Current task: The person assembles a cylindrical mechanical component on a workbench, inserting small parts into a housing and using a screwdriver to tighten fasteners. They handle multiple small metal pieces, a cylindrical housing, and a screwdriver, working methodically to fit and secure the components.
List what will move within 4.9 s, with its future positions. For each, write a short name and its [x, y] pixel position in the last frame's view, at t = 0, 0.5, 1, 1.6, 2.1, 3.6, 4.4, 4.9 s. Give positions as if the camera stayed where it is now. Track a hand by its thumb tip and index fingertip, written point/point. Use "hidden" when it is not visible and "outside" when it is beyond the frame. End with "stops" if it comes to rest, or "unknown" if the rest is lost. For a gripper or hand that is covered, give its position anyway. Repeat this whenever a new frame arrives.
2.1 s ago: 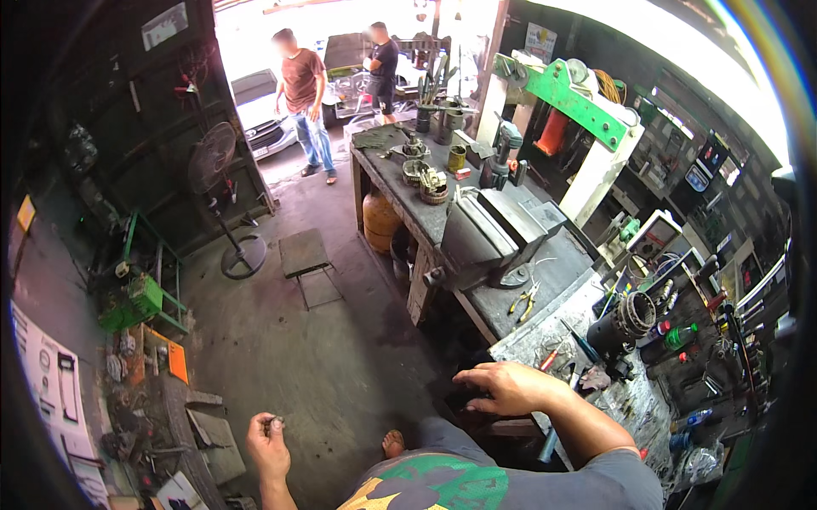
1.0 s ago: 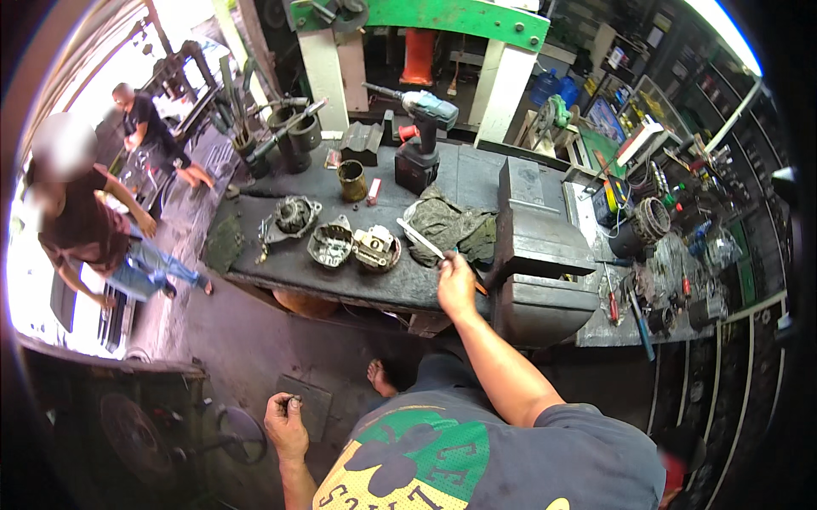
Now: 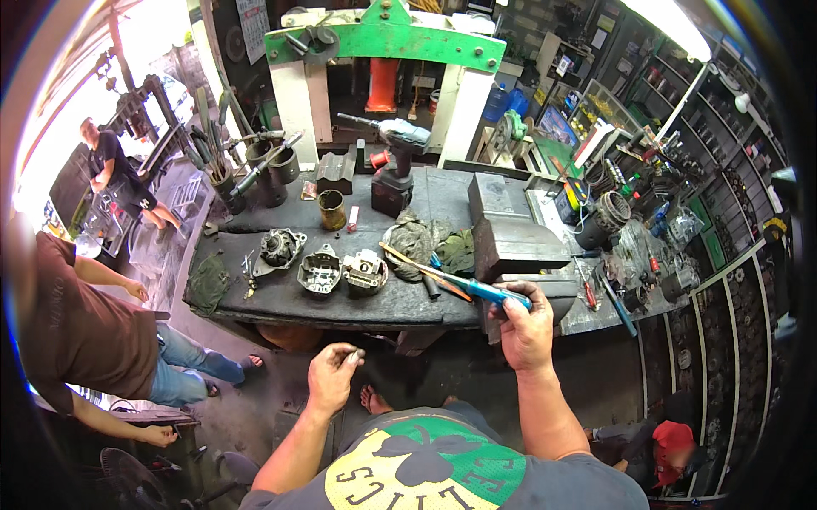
blue-handled screwdriver: [483, 291] [527, 388] [493, 379] hidden hidden hidden hidden hidden
small metal screw: [356, 353] [439, 370] hidden hidden hidden hidden hidden hidden
left hand: [355, 353]/[354, 349] [441, 380]/[441, 374] [456, 399]/[459, 392] [440, 252]/[429, 241] [634, 248]/[622, 238] [549, 395]/[537, 394] [498, 477]/[484, 479] [470, 428]/[459, 430]
right hand: [506, 299]/[511, 283] [536, 397]/[537, 385] [493, 389]/[492, 365] [510, 413]/[529, 396] [527, 478]/[537, 471] outside [596, 440]/[596, 433] [595, 407]/[593, 402]

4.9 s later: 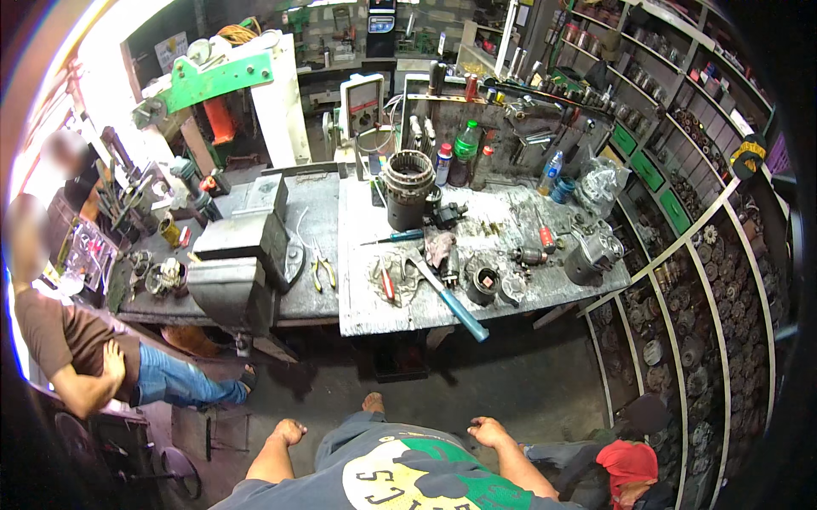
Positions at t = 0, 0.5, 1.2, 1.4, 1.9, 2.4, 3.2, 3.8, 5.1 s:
long screwdriver with translucent red handle: [471, 91] [471, 91] [471, 91] [471, 91] [474, 87] [541, 47] [670, 341] hidden hidden
small metal screw: hidden hidden hidden hidden hidden hidden [595, 338] [625, 286] [602, 245]
left hand: [307, 430]/[301, 432] [307, 404]/[303, 403] [340, 390]/[335, 393] [346, 399]/[342, 403] [320, 392]/[318, 395] [333, 370]/[331, 373] [589, 326]/[588, 327] [614, 283]/[613, 292] [610, 265]/[603, 245]
right hand: [467, 429]/[472, 421] [465, 389]/[470, 385] [520, 380]/[527, 379] [531, 265]/[534, 258] [466, 86]/[479, 91] [562, 38]/[563, 43] [703, 346]/[693, 336] [636, 289]/[637, 278] [608, 250]/[604, 245]

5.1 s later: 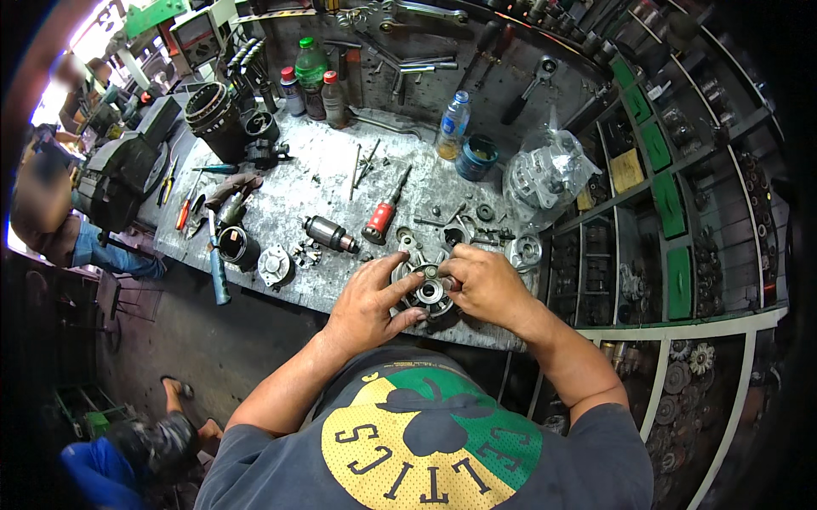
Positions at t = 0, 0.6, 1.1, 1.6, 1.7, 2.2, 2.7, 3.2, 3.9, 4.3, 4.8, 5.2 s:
cylindrical metal motor housing: [428, 293] [429, 291] [428, 293] [427, 293] [425, 293] [420, 293] [408, 291] [405, 294] [401, 296] [404, 294] [416, 287] [416, 287]
small metal screw: hidden hidden hidden hidden hidden hidden hidden hidden hidden hidden [476, 218] [441, 266]
left hand: [422, 315]/[421, 275] [421, 314]/[421, 275] [421, 314]/[420, 276] [419, 316]/[420, 278] [417, 317]/[419, 279] [400, 315]/[404, 262] [397, 289]/[385, 245] [392, 287]/[375, 247] [388, 289]/[374, 250] [391, 291]/[378, 250] [388, 300]/[383, 270] [430, 278]/[436, 265]
right hand: [448, 288]/[443, 275] [448, 287]/[444, 274] [445, 286]/[451, 277] [443, 289]/[449, 283] [442, 289]/[448, 283] [469, 275]/[482, 264] [507, 240]/[507, 234] [491, 249]/[492, 246] [453, 255]/[462, 235] [464, 222]/[465, 223] [477, 226]/[477, 219] [447, 275]/[446, 264]

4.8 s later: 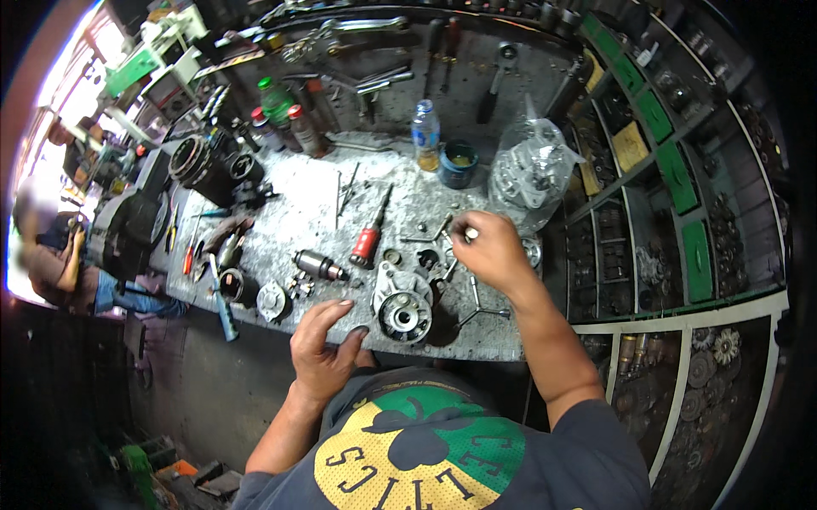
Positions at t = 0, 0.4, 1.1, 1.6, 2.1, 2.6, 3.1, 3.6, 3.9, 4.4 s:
cylindrical metal motor housing: [403, 312] [403, 312] [403, 312] [403, 312] [403, 312] [414, 311] [413, 297] [415, 299] stops
small metal screw: [453, 233] [403, 296] [403, 299] hidden hidden hidden hidden hidden hidden hidden
left hand: [365, 331]/[353, 303] [396, 309]/[395, 297] [351, 313]/[340, 293] [336, 336]/[328, 322] [349, 337]/[343, 323] [389, 331]/[383, 311] stops
right hand: [455, 241]/[455, 234] [410, 305]/[406, 295] [405, 306]/[407, 294] [407, 308]/[417, 305] [402, 306]/[412, 300] [404, 303]/[413, 298] [407, 298]/[412, 291] [408, 297]/[422, 288] [405, 299]/[417, 289] [411, 304]/[408, 293]

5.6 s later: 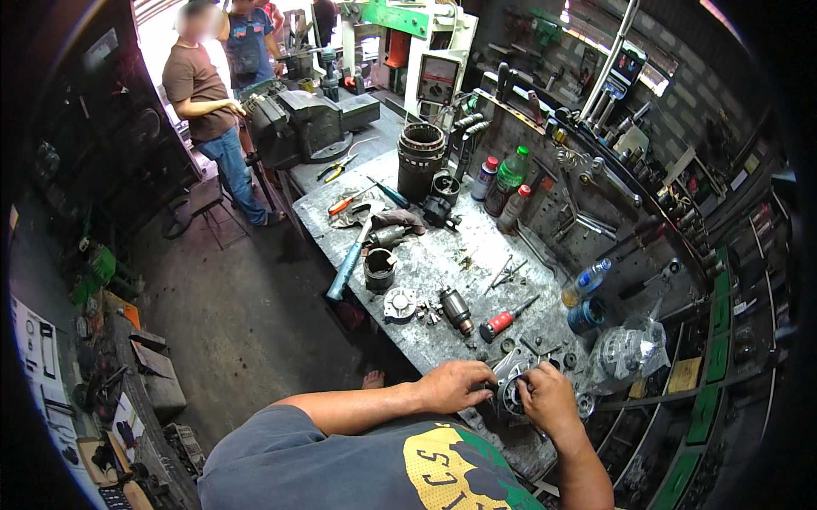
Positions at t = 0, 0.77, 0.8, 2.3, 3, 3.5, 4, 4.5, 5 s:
left hand: [488, 395]/[493, 382] [486, 396]/[491, 381] [486, 396]/[491, 380] [511, 382]/[516, 375] [509, 382]/[518, 374] [505, 390]/[519, 367] [504, 398]/[527, 360] [545, 395]/[574, 351] [583, 398]/[600, 372]
right hand: [519, 384]/[526, 383] [517, 384]/[526, 380] [517, 384]/[526, 380] [594, 355]/[595, 350] [575, 383]/[600, 368] [579, 375]/[600, 362] [562, 387]/[587, 373] [569, 380]/[590, 353] [572, 380]/[594, 318]

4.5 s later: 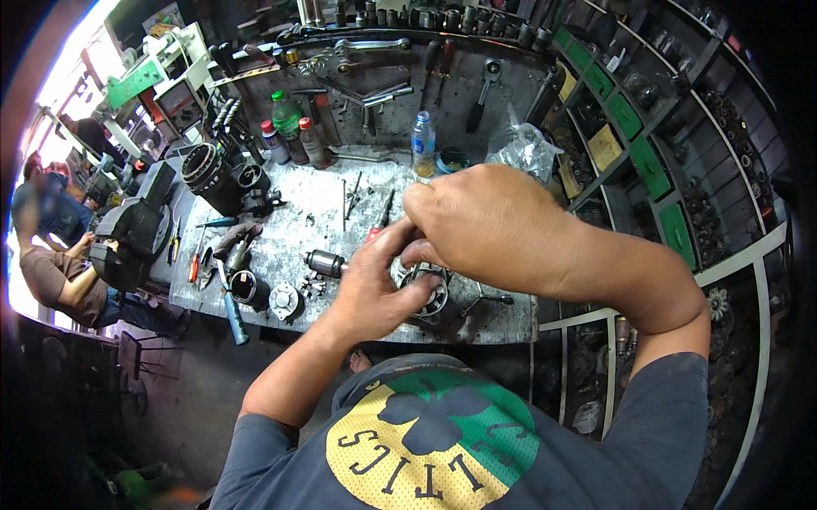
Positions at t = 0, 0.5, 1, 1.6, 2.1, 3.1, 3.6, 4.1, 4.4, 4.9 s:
long screwdriver with translucent red handle: [423, 249] [439, 241] hidden hidden hidden [427, 259] [416, 260] [396, 262] [419, 261] [417, 271]
left hand: [431, 283]/[421, 221] [472, 256]/[469, 218] [462, 239]/[456, 205] [464, 257]/[472, 227] [464, 272]/[469, 231] [428, 286]/[429, 271] stops
right hand: [426, 257]/[425, 214] [406, 262]/[394, 181] [376, 261]/[373, 184] [388, 285]/[380, 194] [391, 294]/[361, 236] [446, 223]/[419, 225] [433, 246]/[409, 227] [427, 240]/[384, 246] [451, 234]/[422, 242] [434, 233]/[408, 223]

